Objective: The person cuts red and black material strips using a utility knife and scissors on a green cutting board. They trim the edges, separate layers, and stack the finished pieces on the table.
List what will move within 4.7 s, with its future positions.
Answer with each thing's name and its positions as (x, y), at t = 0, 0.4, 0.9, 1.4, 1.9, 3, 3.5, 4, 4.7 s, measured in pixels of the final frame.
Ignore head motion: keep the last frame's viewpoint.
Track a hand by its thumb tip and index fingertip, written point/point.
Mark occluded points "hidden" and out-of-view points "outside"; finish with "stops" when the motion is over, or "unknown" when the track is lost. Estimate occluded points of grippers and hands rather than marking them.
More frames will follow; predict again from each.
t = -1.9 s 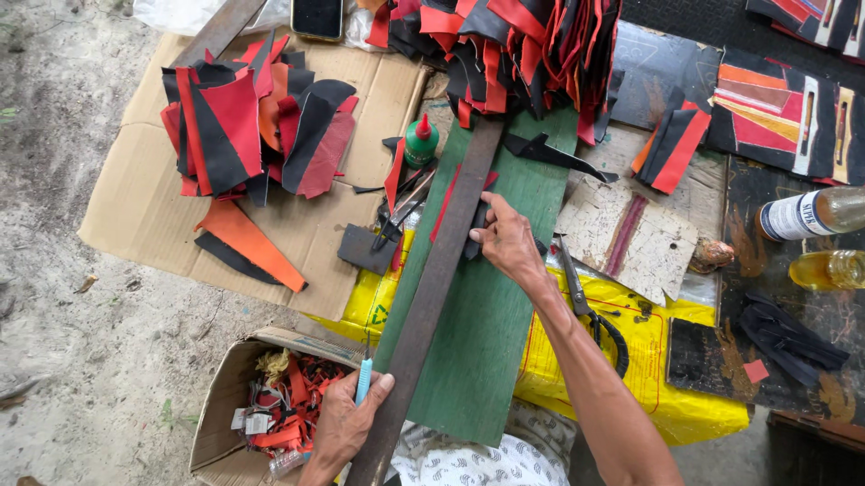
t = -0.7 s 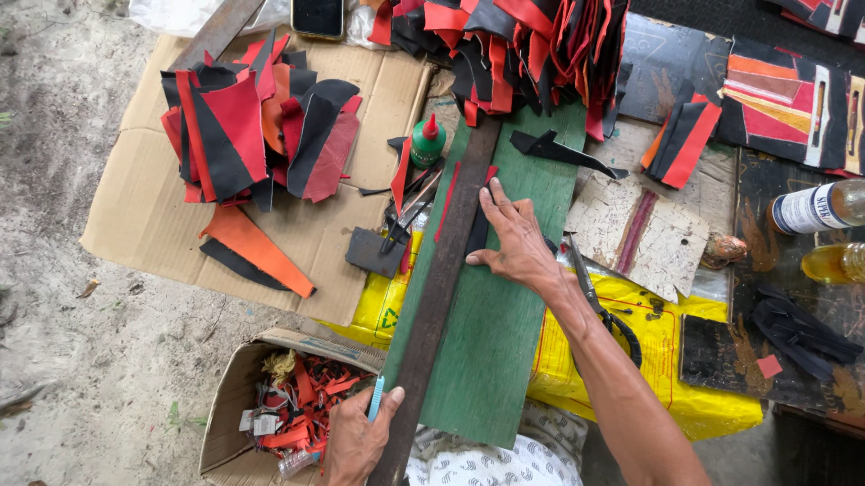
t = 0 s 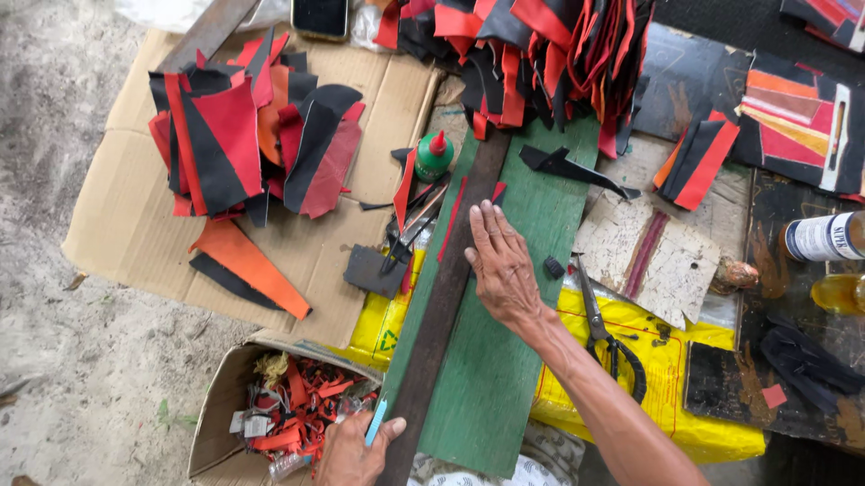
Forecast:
light blue utility knife: (377, 418) (369, 438) (369, 439) (371, 439) (367, 441) (353, 350) (449, 219) (453, 206) (452, 207)
left hand: (399, 420)/(374, 435) (387, 438)/(375, 452) (393, 435)/(377, 454) (397, 444)/(376, 462) (398, 443)/(382, 449) (361, 359)/(363, 347) (450, 225)/(452, 214) (454, 205)/(457, 204) (450, 210)/(449, 202)
right hand: (470, 251)/(478, 208) (474, 250)/(478, 214) (481, 261)/(479, 205) (479, 264)/(480, 196) (493, 257)/(482, 196) (454, 267)/(480, 192) (458, 274)/(474, 193) (456, 278)/(473, 196) (454, 282)/(471, 199)

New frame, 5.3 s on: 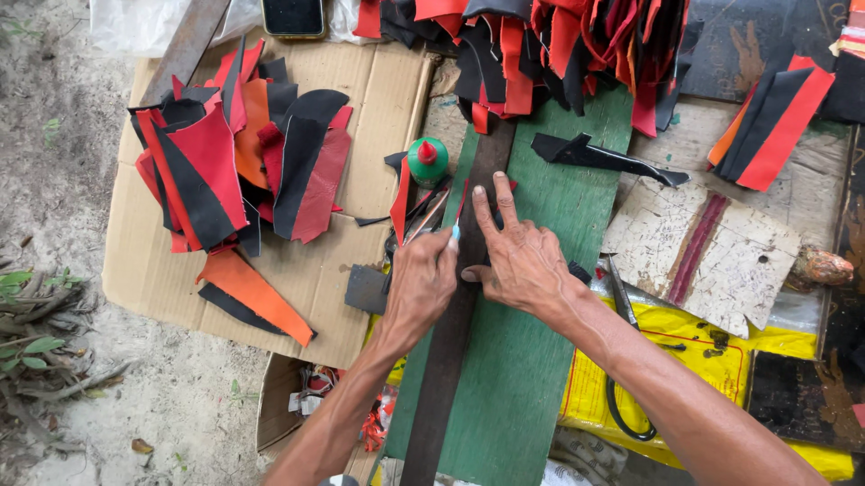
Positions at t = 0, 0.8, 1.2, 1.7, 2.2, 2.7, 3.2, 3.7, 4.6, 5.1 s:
light blue utility knife: (454, 235) (356, 314) (388, 326) (360, 316) (387, 334) (359, 324) (457, 216) (462, 200) (453, 240) (442, 305)
left hand: (451, 241)/(452, 226) (359, 341)/(354, 314) (373, 341)/(376, 320) (357, 320)/(364, 331) (374, 333)/(379, 332) (360, 326)/(370, 334) (456, 222)/(461, 212) (459, 199)/(468, 201) (451, 242)/(455, 236) (435, 318)/(439, 303)

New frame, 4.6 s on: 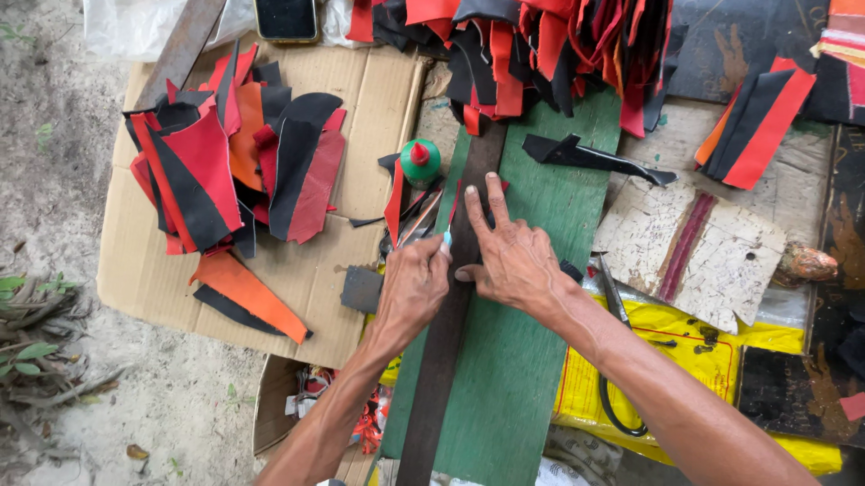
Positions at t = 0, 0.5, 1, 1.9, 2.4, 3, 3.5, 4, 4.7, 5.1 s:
light blue utility knife: (446, 240) (435, 306) (447, 231) (454, 205) (448, 235) (434, 305) (452, 204) (454, 204) (449, 222) (442, 268)
left hand: (444, 243)/(447, 237) (429, 318)/(433, 303) (440, 242)/(443, 230) (451, 207)/(455, 200) (443, 237)/(447, 232) (428, 313)/(431, 296) (452, 207)/(459, 212) (452, 203)/(456, 209) (444, 223)/(448, 226) (435, 278)/(439, 265)

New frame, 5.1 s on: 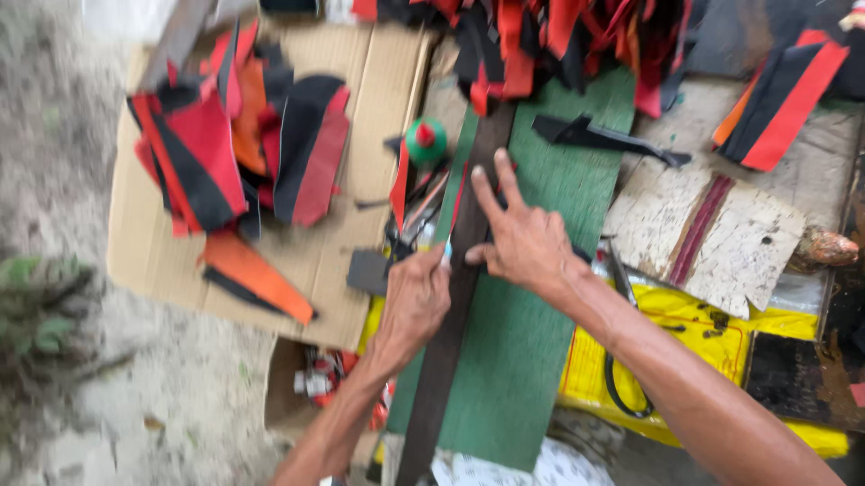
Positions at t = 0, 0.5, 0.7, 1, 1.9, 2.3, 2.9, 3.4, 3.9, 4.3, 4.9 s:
long dark metal ruler: (454, 300) (455, 298) (453, 297) (449, 298) (459, 297) (402, 298) (396, 303) (401, 301) (457, 293) (461, 291) (459, 286)
light blue utility knife: (447, 251) (424, 265) (445, 231) (423, 228) (386, 411) (310, 401) (300, 389) (310, 387) (388, 409) stops
small red and black leather piece: (489, 211) (489, 211) (489, 211) (489, 211) (501, 209) (493, 202) (491, 239) (485, 224) (491, 209) stops
left hand: (441, 261)/(445, 248) (441, 271)/(427, 265) (453, 245)/(437, 247) (429, 234)/(417, 240) (422, 429)/(402, 405) (337, 410)/(338, 399) (324, 399)/(336, 389) (332, 396)/(344, 386) (408, 404)/(407, 414) (414, 398)/(404, 414) (409, 393)/(406, 404)
right hand: (474, 262)/(479, 172) (471, 256)/(478, 163) (471, 253)/(479, 163) (470, 254)/(478, 162) (504, 194)/(512, 146) (526, 175)/(534, 161) (507, 298)/(494, 240) (476, 281)/(490, 229) (487, 266)/(501, 209) (501, 232)/(508, 177) (515, 167)/(523, 161)

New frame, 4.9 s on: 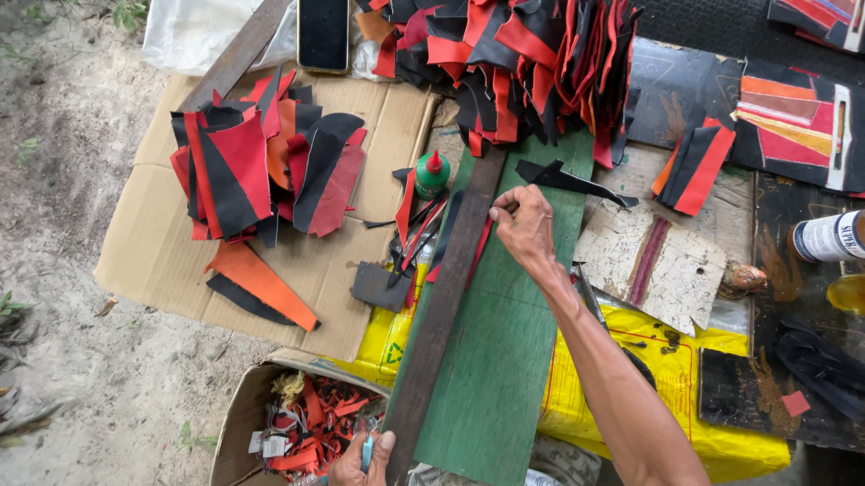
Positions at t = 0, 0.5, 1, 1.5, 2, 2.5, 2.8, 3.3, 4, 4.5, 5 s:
light blue utility knife: (368, 451) (369, 454) (370, 464) (371, 466) (375, 463) (375, 467) (375, 465) (373, 468) (371, 341) (355, 313) (369, 324)
left hand: (385, 433)/(381, 447) (388, 440)/(378, 451) (388, 448)/(383, 458) (392, 451)/(391, 446) (402, 454)/(404, 451) (401, 453)/(401, 434) (399, 448)/(396, 417) (396, 454)/(389, 447) (366, 342)/(377, 342) (361, 332)/(355, 318) (361, 341)/(361, 320)
right hand: (494, 212)/(500, 207) (501, 209)/(506, 207) (492, 218)/(499, 201) (463, 256)/(477, 207) (463, 255)/(471, 214) (466, 256)/(469, 218) (456, 289)/(472, 214) (454, 296)/(469, 213) stops

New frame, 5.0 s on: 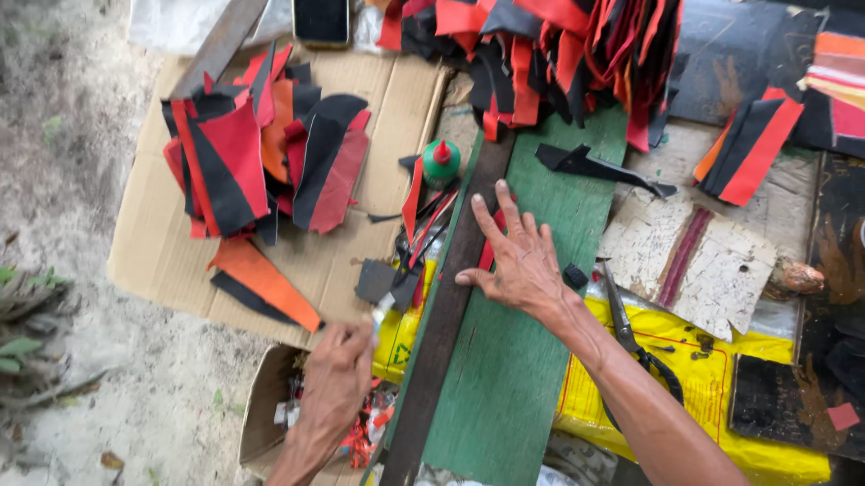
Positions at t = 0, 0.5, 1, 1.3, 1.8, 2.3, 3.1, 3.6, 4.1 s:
light blue utility knife: (378, 316) (456, 213) (459, 205) (461, 205) (460, 209) (446, 258) (436, 300) (441, 276) (460, 206)
left hand: (370, 333)/(370, 312) (457, 217)/(461, 210) (461, 202)/(466, 201) (462, 202)/(467, 216) (460, 209)/(460, 230) (444, 258)/(445, 252) (435, 305)/(436, 298) (439, 277)/(444, 265) (460, 204)/(468, 213)

